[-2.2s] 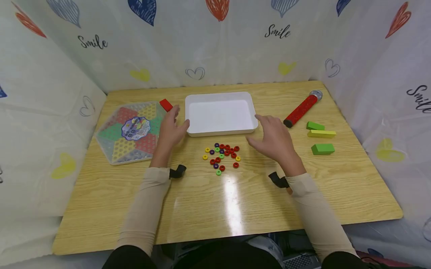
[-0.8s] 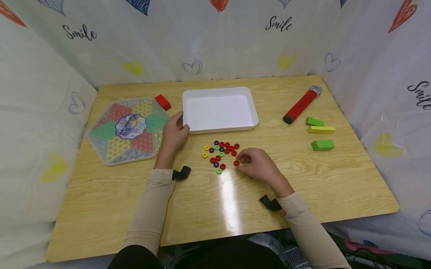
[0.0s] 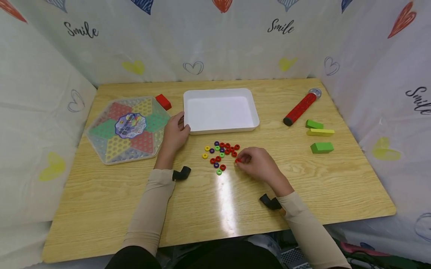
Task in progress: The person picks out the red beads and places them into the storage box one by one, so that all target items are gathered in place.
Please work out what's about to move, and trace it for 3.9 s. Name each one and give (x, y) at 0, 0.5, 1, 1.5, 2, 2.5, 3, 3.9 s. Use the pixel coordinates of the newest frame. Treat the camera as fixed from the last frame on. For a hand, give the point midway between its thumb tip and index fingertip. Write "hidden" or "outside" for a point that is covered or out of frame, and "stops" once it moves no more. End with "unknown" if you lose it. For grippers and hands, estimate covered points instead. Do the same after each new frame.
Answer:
red bead: (237, 161) (241, 143) (238, 121) (233, 112) (232, 105) stops
right hand: (235, 163) (238, 145) (237, 124) (231, 115) (230, 107) stops

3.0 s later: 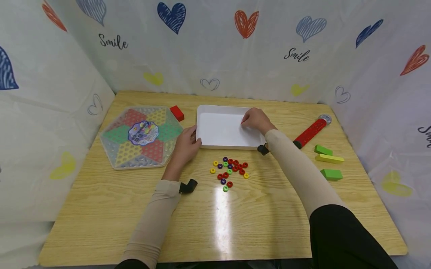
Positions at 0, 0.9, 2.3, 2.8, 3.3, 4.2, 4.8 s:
red bead: (245, 164) (245, 164) (245, 164) (245, 163) (243, 154) (241, 125) (239, 121)
right hand: (242, 124) (244, 123) (243, 165) (243, 165) (242, 156) (239, 127) (237, 122)

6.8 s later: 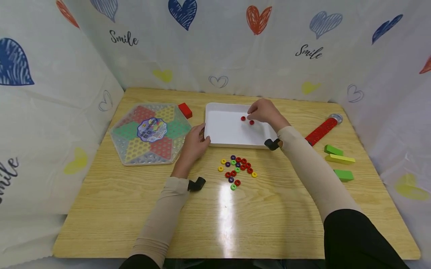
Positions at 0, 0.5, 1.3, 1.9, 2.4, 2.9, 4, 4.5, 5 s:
red bead: (250, 170) (250, 170) (250, 170) (250, 170) (251, 168) (253, 156) (243, 125) (238, 119) (234, 117)
right hand: (246, 116) (250, 126) (252, 162) (249, 172) (249, 172) (251, 160) (242, 127) (236, 120) (233, 118)

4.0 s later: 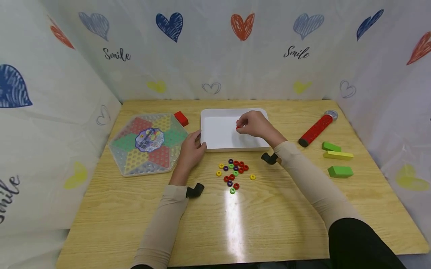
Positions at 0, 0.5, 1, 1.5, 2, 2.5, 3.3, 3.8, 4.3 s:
red bead: (237, 128) (231, 122) stops
right hand: (236, 130) (230, 123) (227, 121) (227, 122) (228, 123) (228, 119) (241, 135) (244, 156) (244, 167)

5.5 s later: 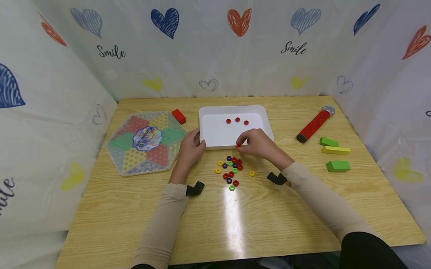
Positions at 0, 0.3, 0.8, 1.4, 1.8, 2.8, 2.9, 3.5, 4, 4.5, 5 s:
red bead: (238, 146) (234, 141) (228, 127) (221, 119) (217, 118) (215, 121) stops
right hand: (236, 149) (231, 144) (226, 129) (219, 121) (215, 119) (213, 121) (213, 121) (214, 117) (224, 128) (234, 140) (238, 159)

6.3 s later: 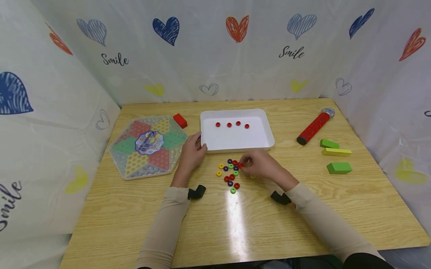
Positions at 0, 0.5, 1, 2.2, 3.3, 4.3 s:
red bead: (241, 165) (240, 148) (231, 134) (220, 131) stops
right hand: (239, 170) (238, 151) (230, 137) (220, 132) (231, 122) (239, 164)

